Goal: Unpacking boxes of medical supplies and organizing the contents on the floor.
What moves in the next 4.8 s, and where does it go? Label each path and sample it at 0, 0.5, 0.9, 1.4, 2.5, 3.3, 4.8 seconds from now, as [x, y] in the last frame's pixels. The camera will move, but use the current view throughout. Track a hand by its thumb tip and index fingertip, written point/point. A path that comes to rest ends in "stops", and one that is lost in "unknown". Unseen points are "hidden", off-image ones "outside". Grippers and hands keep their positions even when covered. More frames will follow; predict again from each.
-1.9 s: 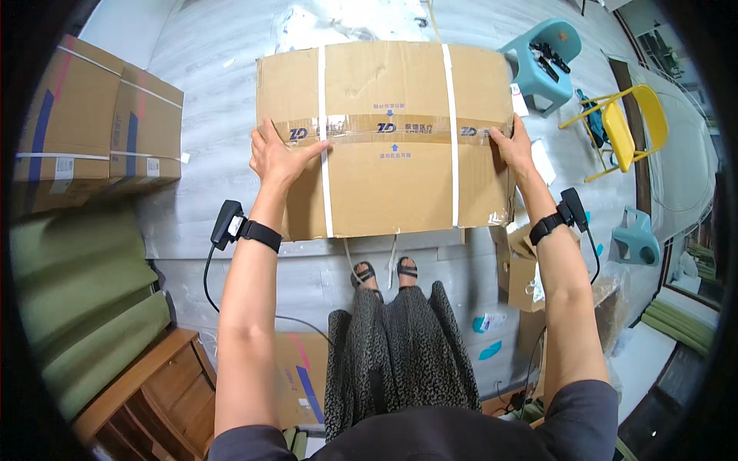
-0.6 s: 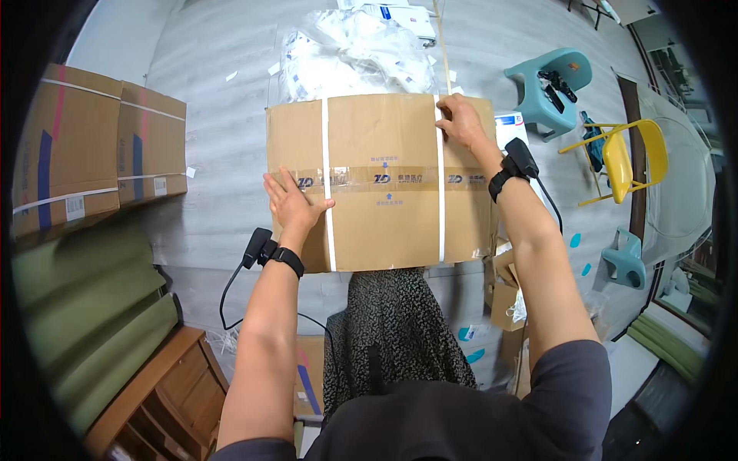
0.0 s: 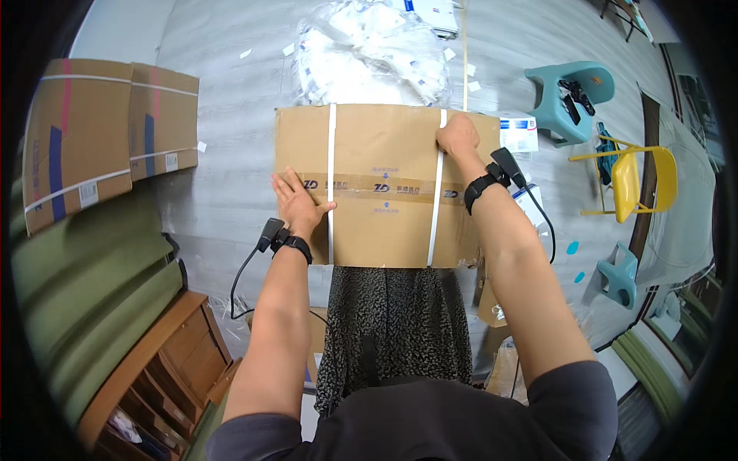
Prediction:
left hand: [334, 206]/[285, 169] [337, 209]/[288, 171] [366, 175]/[348, 148] [445, 143]/[445, 139] [442, 142]/[438, 138] [439, 139]/[437, 126] [435, 133]/[431, 130]
right hand: [437, 133]/[450, 129] [440, 143]/[447, 150] [449, 146]/[458, 143] [455, 147]/[455, 144] [443, 148]/[441, 142] stops

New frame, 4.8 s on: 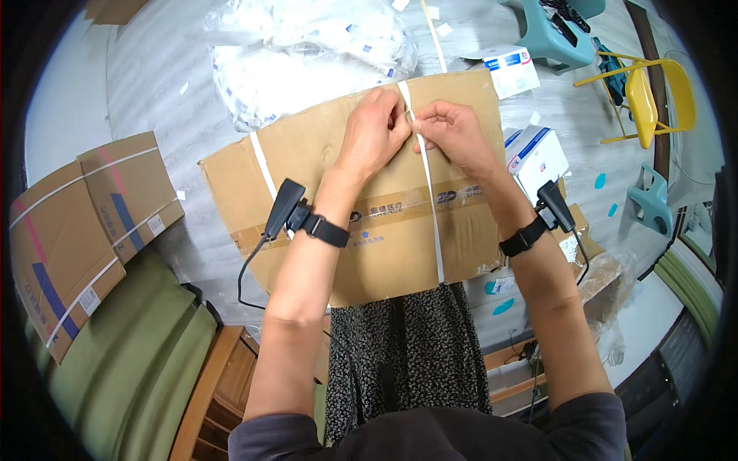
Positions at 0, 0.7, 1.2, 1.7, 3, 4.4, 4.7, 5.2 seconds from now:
white plastic packing strap: [429, 184] [426, 185] [427, 186] [428, 188] [424, 186] [430, 188] [433, 191] [423, 205]
left hand: [405, 114]/[398, 111] [409, 117]/[402, 102] [408, 110]/[401, 102] [414, 108]/[402, 109] [410, 114]/[400, 113] [416, 117]/[406, 104] [418, 110]/[418, 103] [411, 106]/[403, 99]
right hand: [417, 127]/[417, 123] [419, 109]/[411, 96] [418, 107]/[416, 100] [427, 99]/[420, 93] [416, 103]/[410, 96] [424, 104]/[421, 98] [449, 134]/[446, 130] [413, 146]/[419, 145]

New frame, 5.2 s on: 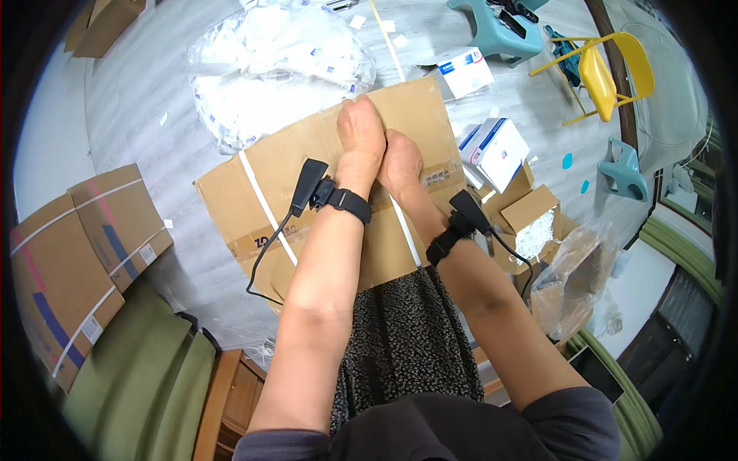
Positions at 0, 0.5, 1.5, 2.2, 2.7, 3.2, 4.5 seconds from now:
white plastic packing strap: [393, 199] [394, 200] [393, 186] [392, 184] [395, 186] [398, 184] [411, 204]
left hand: [372, 114]/[365, 109] [373, 129]/[367, 128] [372, 127]/[367, 128] [373, 124]/[365, 129] [376, 123]/[367, 131] [380, 132]/[374, 138] [390, 196]/[384, 193]
right hand: [378, 149]/[382, 148] [377, 143]/[383, 144] [376, 117]/[383, 118] [375, 113]/[370, 110] [367, 120]/[370, 110] [374, 123]/[388, 121] [403, 151]/[395, 166]

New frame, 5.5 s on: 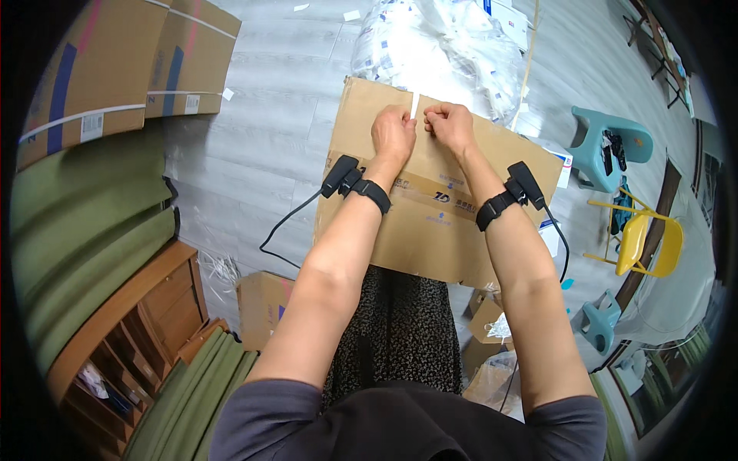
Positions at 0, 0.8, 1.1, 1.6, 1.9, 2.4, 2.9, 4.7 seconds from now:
white plastic packing strap: [413, 111] [416, 116] [414, 114] [387, 185] [389, 181] [387, 179] [408, 109] [383, 177]
left hand: [413, 121]/[406, 122] [413, 125]/[410, 125] [415, 127]/[408, 125] [409, 109]/[408, 106] [408, 112]/[409, 107] [409, 109]/[405, 106] [410, 113]/[396, 114] [397, 128]/[396, 121]
right hand: [427, 116]/[425, 113] [424, 116]/[425, 113] [434, 122]/[427, 117] [431, 116]/[425, 109] [428, 116]/[424, 108] [426, 116]/[422, 108] [422, 116]/[418, 110] [407, 122]/[411, 115]

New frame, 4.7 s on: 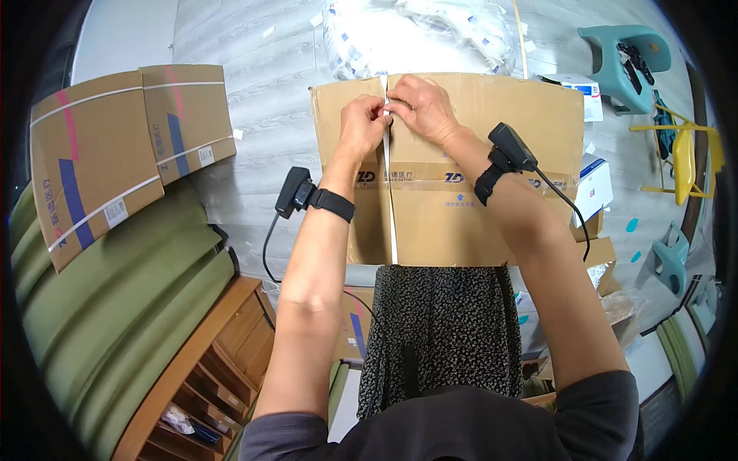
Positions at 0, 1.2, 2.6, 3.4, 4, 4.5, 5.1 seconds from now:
large taped cardboard box: [447, 173] [447, 173] [456, 166] [462, 160] [459, 162] [449, 251] [448, 261]
white plastic packing strap: [387, 173] [355, 193] [377, 85] [377, 85] [377, 85] [371, 230] [384, 270]
left hand: [387, 117]/[384, 110] [356, 167]/[367, 180] [353, 196]/[329, 184] [354, 169]/[339, 173] [332, 99]/[309, 99] [297, 267]/[313, 243] [341, 281]/[360, 276]
right hand: [390, 108]/[392, 99] [503, 115]/[503, 96] [568, 182]/[580, 165] [583, 180]/[587, 168] [573, 158]/[571, 163] [563, 270]/[553, 255] [558, 267]/[535, 262]

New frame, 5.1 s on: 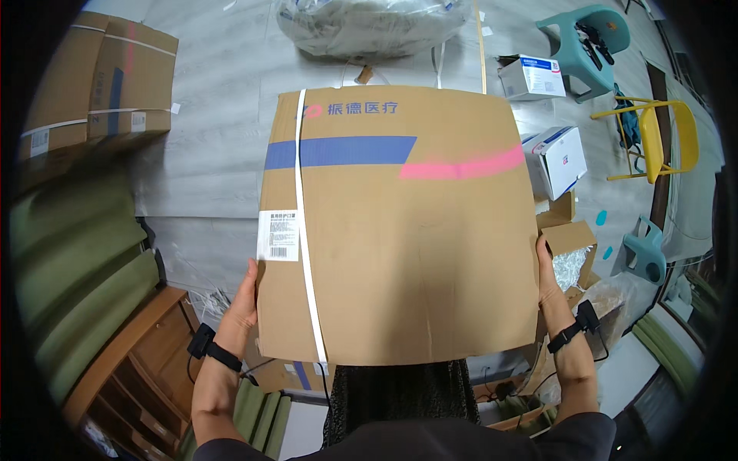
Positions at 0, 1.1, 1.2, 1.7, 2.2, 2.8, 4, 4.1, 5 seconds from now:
large taped cardboard box: [398, 225] [380, 139] [393, 140] [376, 139] [370, 142] [393, 134] [361, 131] [345, 154] [360, 126]
white plastic packing strap: [302, 225] [290, 142] [299, 140] [323, 148] [320, 145] [365, 120] [342, 145] [292, 187] [244, 149]
left hand: [249, 258]/[279, 258] [254, 88]/[251, 82] [263, 139]/[228, 130] [329, 221]/[344, 214] [335, 237]/[344, 233] [385, 247]/[399, 235] [344, 271]/[361, 265] [295, 294]/[318, 270] [296, 234]/[303, 230]
right hand: [545, 232]/[512, 233] [518, 129]/[504, 131] [516, 115]/[520, 111] [422, 3]/[439, 4] outside outside [500, 182]/[529, 140] [462, 248]/[497, 201] [405, 244]/[425, 199]

